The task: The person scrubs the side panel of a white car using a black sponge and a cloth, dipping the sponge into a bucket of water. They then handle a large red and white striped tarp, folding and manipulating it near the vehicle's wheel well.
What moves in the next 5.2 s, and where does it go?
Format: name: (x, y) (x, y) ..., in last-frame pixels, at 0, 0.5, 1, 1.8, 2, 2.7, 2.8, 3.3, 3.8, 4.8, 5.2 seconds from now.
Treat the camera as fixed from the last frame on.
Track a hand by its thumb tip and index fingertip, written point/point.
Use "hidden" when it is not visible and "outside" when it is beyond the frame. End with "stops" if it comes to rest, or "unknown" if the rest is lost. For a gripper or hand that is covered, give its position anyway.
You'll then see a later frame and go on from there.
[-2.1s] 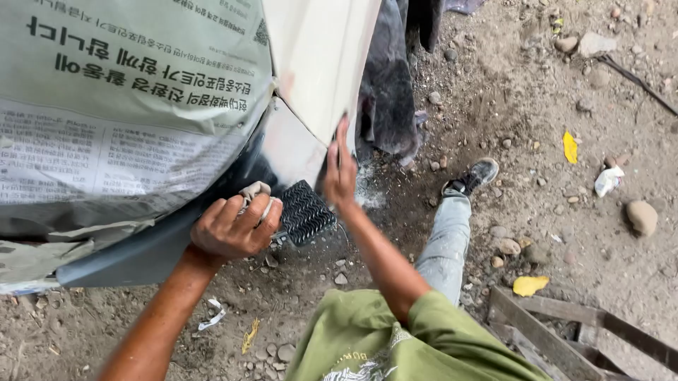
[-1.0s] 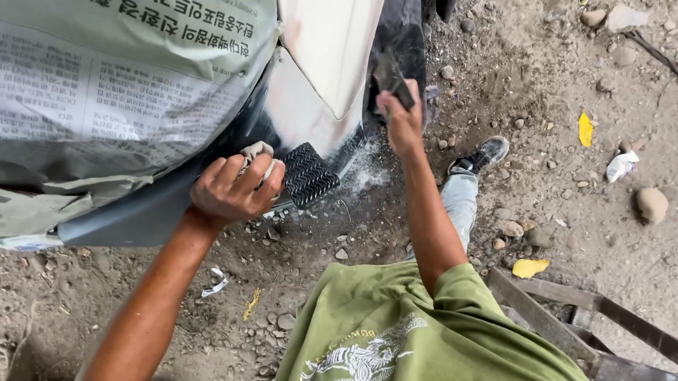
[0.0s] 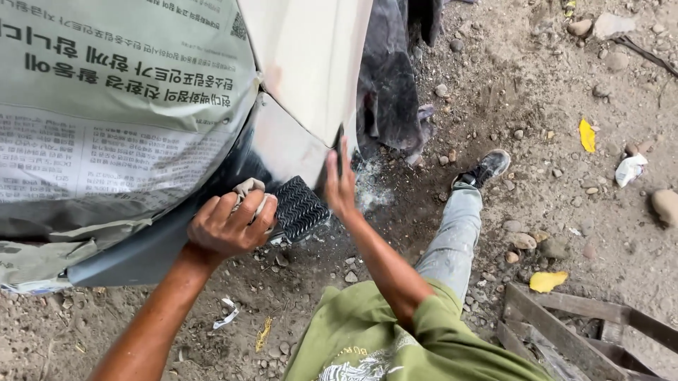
black textured rubber pad: (298, 210) (301, 219) (296, 215) (286, 245) (277, 240) (298, 133) (312, 98) (324, 40) (315, 127) (410, 187) (388, 208)
dark sandpaper-wrapped sponge: (338, 148) (339, 94) (326, 163) outside (301, 154) (310, 41) (308, 87) (327, 145) (338, 168) (481, 183) (427, 218)
small beige cloth: (249, 194) (252, 206) (247, 201) (236, 239) (230, 234) (288, 167) (302, 138) (307, 152) (313, 165) (404, 224) (403, 245)
left hand: (265, 208)/(269, 195) (270, 220)/(272, 207) (265, 219)/(269, 204) (255, 248)/(258, 234) (250, 248)/(251, 229) (295, 155)/(281, 146) (301, 126)/(287, 119) (298, 61)/(297, 70) (326, 151)/(311, 152) (414, 209)/(404, 211) (408, 226)/(409, 224)
right hand: (334, 153)/(348, 134) (335, 99)/(338, 95) (318, 173)/(332, 142) (292, 31)/outside (294, 155)/(307, 123) (303, 68)/(320, 39) (298, 120)/(297, 112) (317, 139)/(329, 117) (330, 170)/(327, 161) (487, 165)/(477, 165) (419, 209)/(417, 207)

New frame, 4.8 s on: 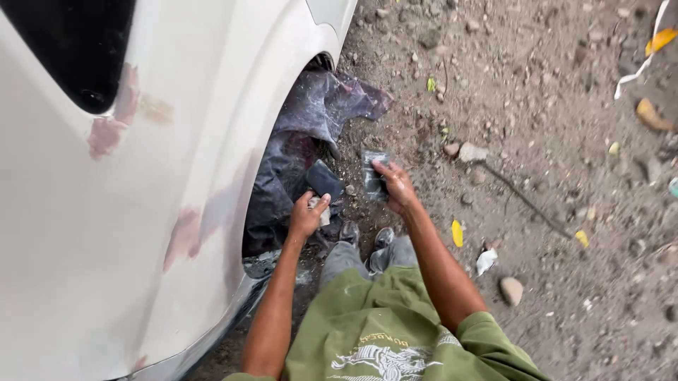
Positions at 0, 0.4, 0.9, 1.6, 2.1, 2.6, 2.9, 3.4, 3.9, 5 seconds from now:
black textured rubber pad: (324, 180) (306, 196) (280, 329) outside hidden hidden hidden hidden hidden hidden
dark sandpaper-wrapped sponge: (374, 175) (336, 203) (285, 294) outside (324, 309) (352, 265) (389, 203) (400, 125) (348, 92) outside
small beige cloth: (320, 210) (319, 227) (305, 336) outside outside (281, 342) (266, 298) (263, 101) outside outside
left hand: (327, 197)/(321, 200) (322, 211)/(325, 211) (290, 330)/(301, 326) outside outside unknown
right hand: (376, 160)/(372, 161) (328, 196)/(328, 195) (282, 298)/(277, 295) outside (327, 310)/(316, 300) (351, 267)/(345, 261) (376, 209)/(380, 205) (395, 124)/(395, 123) (345, 76)/(339, 67) outside

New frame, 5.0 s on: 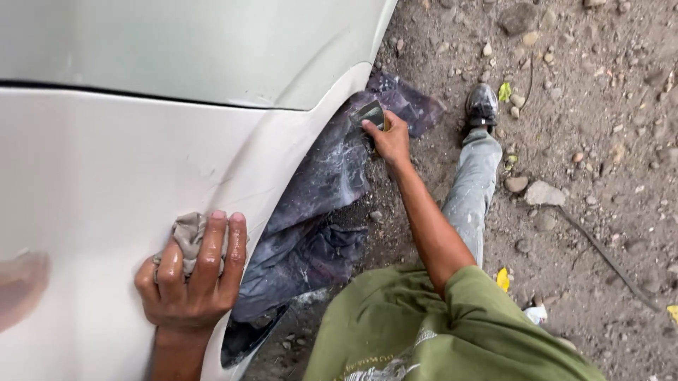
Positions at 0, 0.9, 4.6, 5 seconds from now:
dark sandpaper-wrapped sponge: (370, 117) (348, 119) hidden hidden
small beige cloth: (193, 241) (204, 237) (161, 367) (272, 238)
left hand: (223, 233)/(233, 217) (238, 238)/(245, 223) (197, 340)/(197, 320) (299, 225)/(308, 214)
right hand: (365, 126)/(368, 114) (351, 126)/(359, 100) (347, 150)/(358, 120) (417, 139)/(433, 106)

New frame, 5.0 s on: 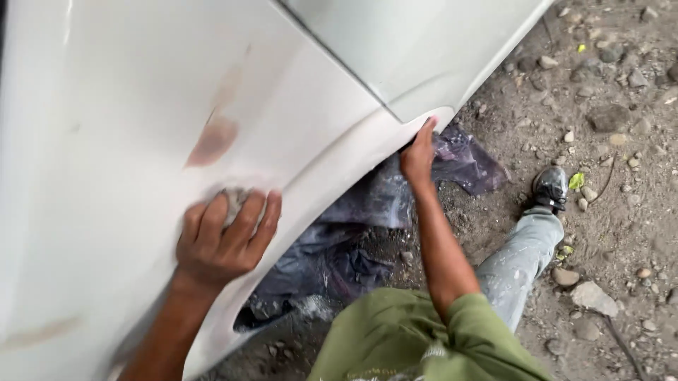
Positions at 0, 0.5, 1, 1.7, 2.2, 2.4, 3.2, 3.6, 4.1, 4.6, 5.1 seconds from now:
dark sandpaper-wrapped sponge: hidden hidden (575, 146) (428, 133) (403, 105) (372, 129) (383, 122) (372, 133) (357, 147) (389, 109) (386, 112)
small beige cloth: (235, 203) (491, 86) (439, 140) (288, 214) (243, 239) (234, 241) (245, 224) (278, 151) (243, 215) (225, 220) (237, 229)
left hand: (264, 198)/(273, 188) (530, 108)/(506, 107) (476, 148)/(483, 135) (320, 201)/(320, 197) (270, 221)/(273, 221) (262, 221)/(265, 219) (276, 214)/(278, 205) (345, 137)/(339, 140) (265, 214)/(271, 198) (261, 227)/(263, 206) (270, 233)/(271, 210)
right hand: (411, 146)/(430, 117) (488, 130)/(503, 114) (589, 130)/(612, 114) (437, 125)/(457, 98) (399, 116)/(418, 84) (389, 120)/(401, 79) (385, 132)/(397, 95) (372, 137)/(392, 107) (370, 147)/(390, 107) (394, 114)/(413, 79) (391, 116)/(407, 82)

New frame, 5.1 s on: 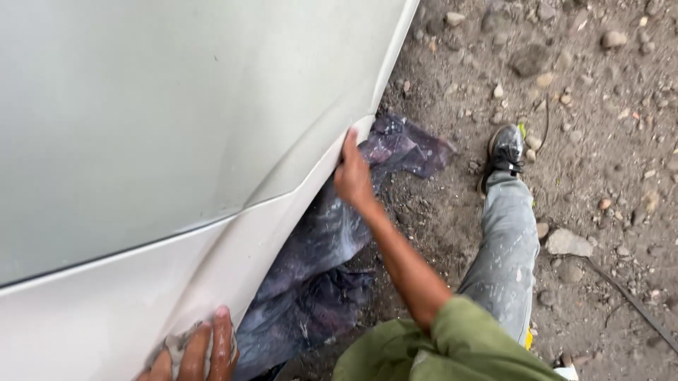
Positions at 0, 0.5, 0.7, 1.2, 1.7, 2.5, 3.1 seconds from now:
dark sandpaper-wrapped sponge: (341, 160) (352, 173) (357, 167) (362, 170) (381, 155) (362, 169) hidden
small beige cloth: (189, 346) (192, 337) (190, 335) (192, 340) (201, 343) (206, 320) hidden
left hand: (228, 336)/(224, 314) (228, 326)/(224, 314) (226, 321)/(225, 310) (227, 325)/(228, 314) (235, 331)/(233, 321) (239, 317)/(241, 310) (319, 214)/(310, 225)
right hand: (346, 163)/(356, 127) (364, 168)/(370, 130) (366, 175)/(374, 139) (375, 170)/(383, 137) (379, 164)/(389, 134) (364, 184)/(372, 148) (335, 212)/(351, 179)

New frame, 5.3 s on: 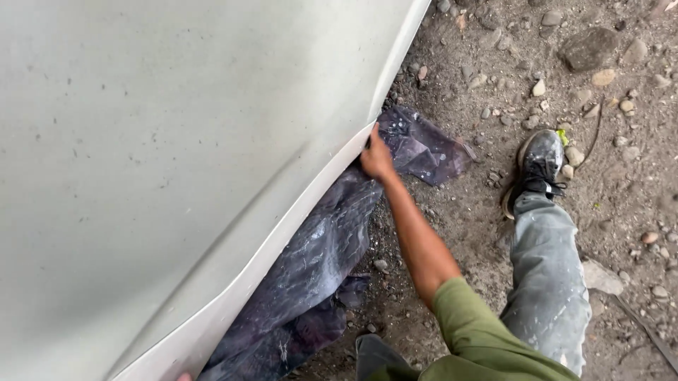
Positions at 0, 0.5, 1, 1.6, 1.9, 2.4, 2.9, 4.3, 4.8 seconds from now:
dark sandpaper-wrapped sponge: (368, 144) (363, 128) (355, 129) (545, 370) (530, 372) outside outside outside hidden
right hand: (363, 152)/(370, 124) (365, 125)/(372, 107) (363, 132)/(358, 112) (559, 378)/(548, 333) (543, 379)/(534, 349) outside outside outside outside

